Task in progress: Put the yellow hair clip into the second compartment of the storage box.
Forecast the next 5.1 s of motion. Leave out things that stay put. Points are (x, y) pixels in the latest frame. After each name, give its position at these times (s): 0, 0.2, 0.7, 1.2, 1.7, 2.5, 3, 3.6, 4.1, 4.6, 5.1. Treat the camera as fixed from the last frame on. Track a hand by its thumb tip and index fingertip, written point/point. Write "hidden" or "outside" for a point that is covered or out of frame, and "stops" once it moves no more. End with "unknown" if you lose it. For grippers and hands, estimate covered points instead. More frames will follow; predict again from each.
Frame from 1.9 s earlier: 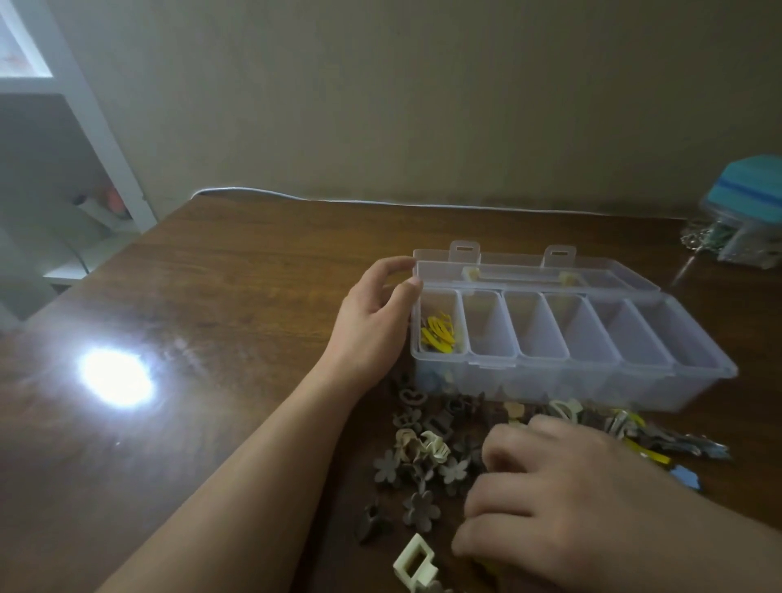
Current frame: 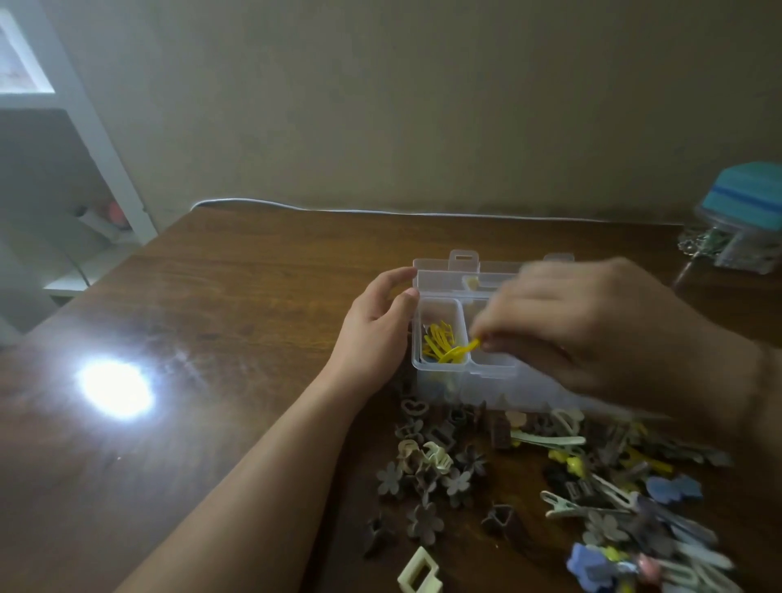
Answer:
pale green slotted hair clip: (568, 505) (568, 505) (568, 514) (567, 522) (451, 304) (441, 339) stops
pale green clip with yellow flower: (546, 439) (546, 439) (546, 439) (546, 439) (536, 442) (520, 447) (476, 323) (429, 344) stops
cream claw clip: (567, 418) (567, 418) (567, 418) (567, 418) (567, 418) (567, 418) (567, 418) (561, 419) (550, 435) (530, 451) (530, 451)
yellow clip with two beads: (567, 461) (567, 461) (567, 461) (567, 461) (567, 461) (567, 461) (567, 461) (567, 461) (567, 461) (595, 504) (515, 332)
left hand: (407, 287)/(419, 266) (409, 288)/(417, 267) (408, 285)/(418, 264) (406, 285)/(416, 264) (409, 286)/(416, 265) (406, 285)/(415, 263) (409, 286)/(415, 264) (423, 295)/(418, 264) (422, 295)/(416, 264) (421, 295)/(417, 266) (411, 289)/(415, 269)
right hand: (513, 381)/(502, 375) (467, 299)/(451, 319) (559, 535)/(538, 495) (576, 549)/(559, 524) (454, 270)/(456, 271) (503, 441)/(488, 397) (462, 307)/(468, 282) (551, 414)/(543, 405) (530, 437)/(508, 398) (587, 512)/(583, 487) (531, 351)/(545, 343)

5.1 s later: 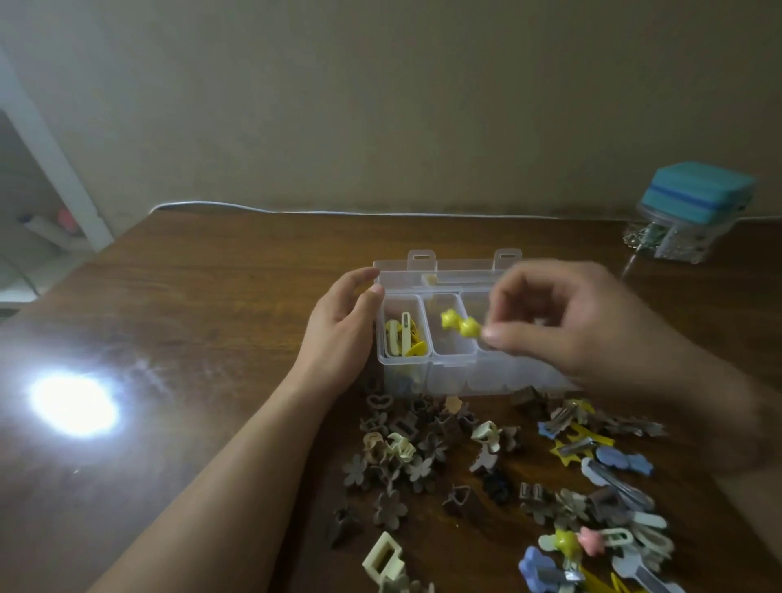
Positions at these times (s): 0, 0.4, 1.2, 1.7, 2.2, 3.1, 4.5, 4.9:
yellow clip with two beads: (461, 323) (438, 331) (410, 342) stops
small yellow star clip: (571, 450) (571, 450) (571, 450) (571, 450) (572, 451) (475, 380) (385, 342) hidden
small blue-tipped metal clip: (553, 427) (553, 427) (553, 427) (553, 427) (553, 427) (553, 427) (544, 422) (391, 329)
right hand: (479, 341)/(491, 333) (404, 328)/(406, 337) (387, 289)/(387, 287) (421, 362)/(394, 326) (559, 463)/(550, 432) (470, 388)/(446, 367) (547, 431)/(527, 426) (395, 323)/(410, 325)

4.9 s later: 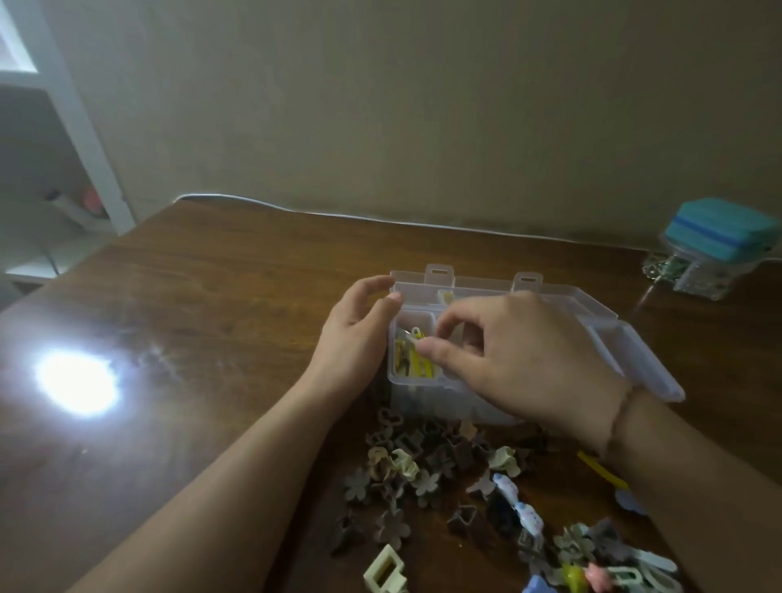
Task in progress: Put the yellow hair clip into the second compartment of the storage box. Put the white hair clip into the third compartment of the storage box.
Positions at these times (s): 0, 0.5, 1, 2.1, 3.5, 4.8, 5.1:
small blue-tipped metal clip: (412, 339) (413, 359) (415, 357) (415, 357) (415, 357) hidden hidden
yellow bar hair clip: (601, 470) (601, 470) (600, 472) (427, 345) (427, 345) hidden hidden
pale clip with yellow and pink beads: (586, 577) (586, 577) (586, 577) (586, 577) (568, 522) hidden hidden
left hand: (398, 294)/(398, 279) (426, 338)/(405, 277) (433, 326)/(410, 272) (422, 324)/(402, 279) (416, 322)/(402, 279) (431, 324)/(404, 280) (414, 337)/(402, 280)
right hand: (417, 333)/(429, 336) (617, 422)/(630, 420) (580, 462)/(563, 438) (559, 343)/(549, 336) (564, 536)/(537, 512) (542, 576)/(494, 498) outside/(486, 517)

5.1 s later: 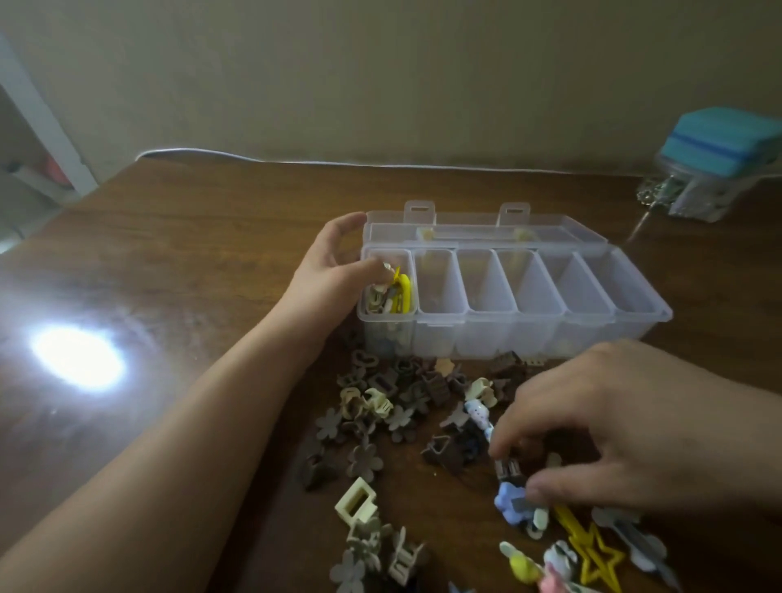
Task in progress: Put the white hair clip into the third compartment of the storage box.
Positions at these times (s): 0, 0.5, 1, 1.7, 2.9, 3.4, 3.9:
white patterned hair clip: (480, 418) (487, 428) (485, 328) (436, 334) (436, 334) (436, 334) hidden
left hand: (387, 277)/(372, 219) (388, 269)/(371, 217) (386, 239)/(371, 211) stops
right hand: (508, 514)/(454, 445) (521, 464)/(463, 432) (497, 354)/(499, 325) (481, 335)/(460, 318) (442, 302)/(445, 301) unknown

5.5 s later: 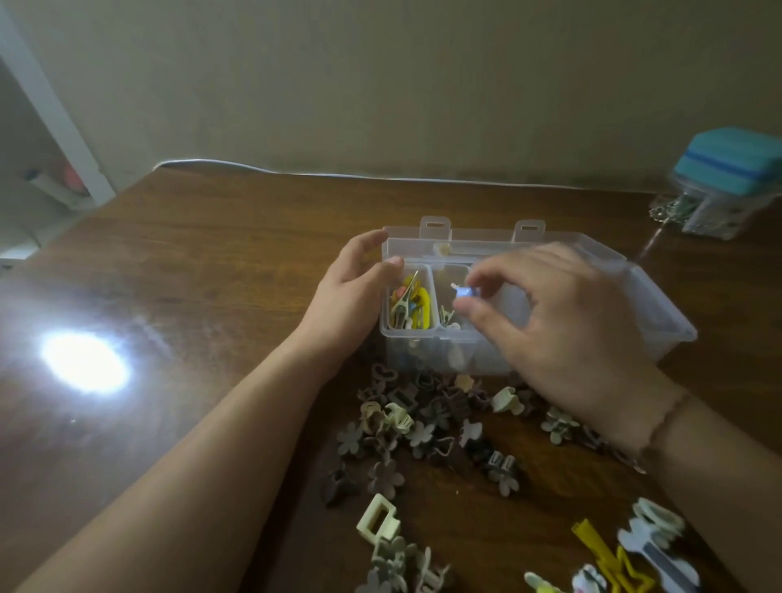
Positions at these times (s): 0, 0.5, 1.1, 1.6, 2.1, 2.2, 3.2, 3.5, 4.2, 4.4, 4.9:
pale green clip with yellow and pink beads: (544, 586) (544, 586) (521, 260) (447, 314) (458, 317) stops
large yellow star hair clip: (615, 561) (615, 561) (615, 561) (615, 561) (615, 561) (615, 561) (615, 561) (600, 523) (466, 281) (460, 287) (450, 306)

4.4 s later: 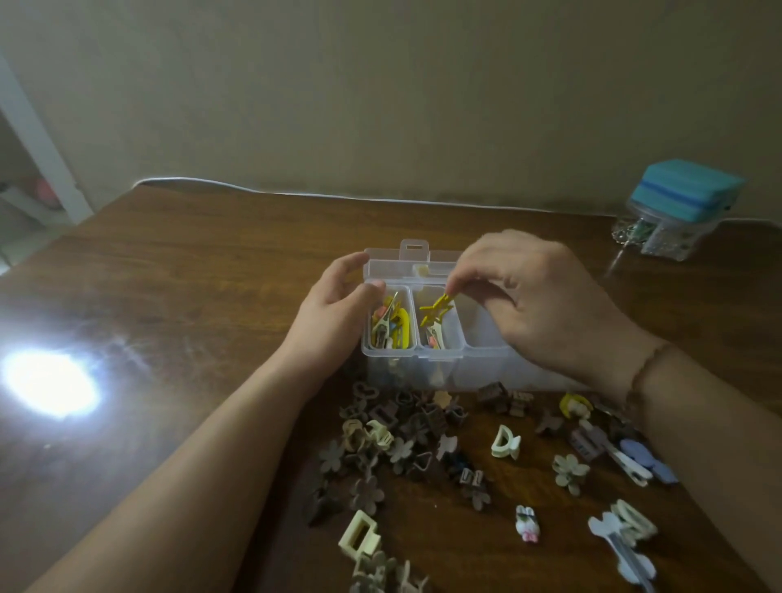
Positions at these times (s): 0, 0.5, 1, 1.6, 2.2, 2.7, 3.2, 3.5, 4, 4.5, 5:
large yellow star hair clip: (436, 309) (427, 328) (427, 328) (427, 328) (427, 328) (427, 328) (427, 328) hidden hidden hidden hidden
white cloud-shaped hair clip: (622, 548) (622, 548) (591, 547) (437, 300) (414, 319) stops
grey-blue metal hair clip: (627, 417) (627, 417) (627, 417) (627, 417) (627, 417) (627, 419) (580, 345) (416, 327) (408, 328) stops
long white hair clip: (621, 457) (621, 457) (621, 457) (621, 457) (621, 457) (621, 457) (621, 457) (621, 457) (621, 457) (621, 457) (613, 471)
blue flat hair clip: (648, 461) (648, 461) (648, 461) (648, 461) (648, 461) (648, 461) (648, 461) (648, 461) (648, 461) (638, 447) (643, 453)
left hand: (377, 281)/(368, 250) (380, 281)/(371, 250) (382, 286)/(371, 252) (383, 290)/(370, 252) (381, 299)/(376, 252) (357, 298)/(357, 252) (367, 289)/(363, 248) (370, 286)/(360, 247) (362, 285)/(354, 247) (362, 275)/(361, 248) (381, 302)/(367, 296)
right hand: (466, 288)/(449, 296) (553, 365)/(527, 335) (648, 577)/(591, 543) (433, 306)/(427, 281) (711, 327)/(668, 309) (621, 434)/(614, 413) (607, 330)/(570, 311) (414, 312)/(407, 310) (645, 441)/(613, 416) (658, 448)/(633, 450) (618, 446)/(628, 467)

